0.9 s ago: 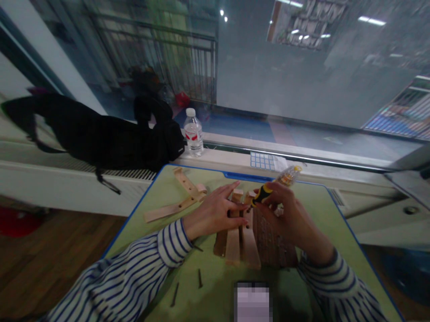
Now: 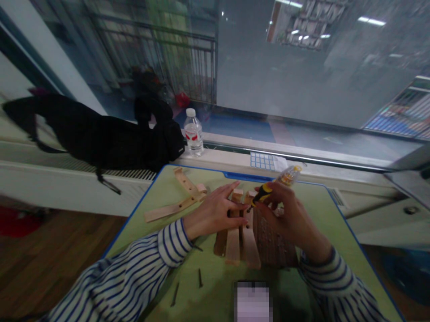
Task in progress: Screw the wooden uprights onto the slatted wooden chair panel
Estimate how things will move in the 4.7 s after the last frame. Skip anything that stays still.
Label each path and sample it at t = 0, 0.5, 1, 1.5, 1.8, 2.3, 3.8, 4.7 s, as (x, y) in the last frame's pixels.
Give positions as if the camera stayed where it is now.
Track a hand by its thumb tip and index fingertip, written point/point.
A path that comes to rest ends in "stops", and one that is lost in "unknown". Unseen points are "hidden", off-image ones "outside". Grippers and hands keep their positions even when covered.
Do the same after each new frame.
right hand: (260, 208)/(266, 187) (262, 206)/(264, 183) (260, 206)/(262, 186) (263, 207)/(263, 185) (260, 206)/(264, 186) (260, 207)/(258, 187) (263, 207)/(262, 185) (260, 208)/(258, 182)

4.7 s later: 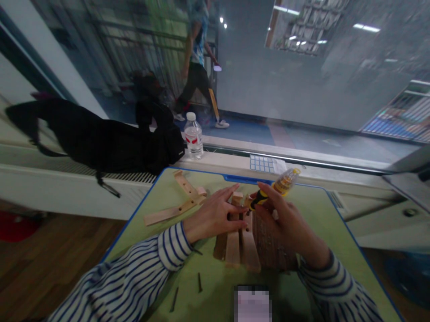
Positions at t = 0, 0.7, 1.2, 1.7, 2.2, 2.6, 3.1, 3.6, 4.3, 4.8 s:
left hand: (247, 227)/(248, 211) (247, 227)/(248, 211) (247, 226)/(247, 211) (247, 227)/(248, 210) (245, 223)/(246, 208) (264, 207)/(263, 194) (258, 206)/(258, 202) (258, 206)/(259, 202) (258, 208)/(263, 201) (259, 206)/(261, 206)
right hand: (260, 211)/(257, 185) (259, 211)/(259, 187) (260, 208)/(259, 188) (261, 206)/(259, 186) (263, 206)/(259, 185) (270, 204)/(260, 185) (269, 196)/(261, 187) (269, 198)/(260, 183) (264, 199)/(260, 190) (266, 200)/(256, 188)

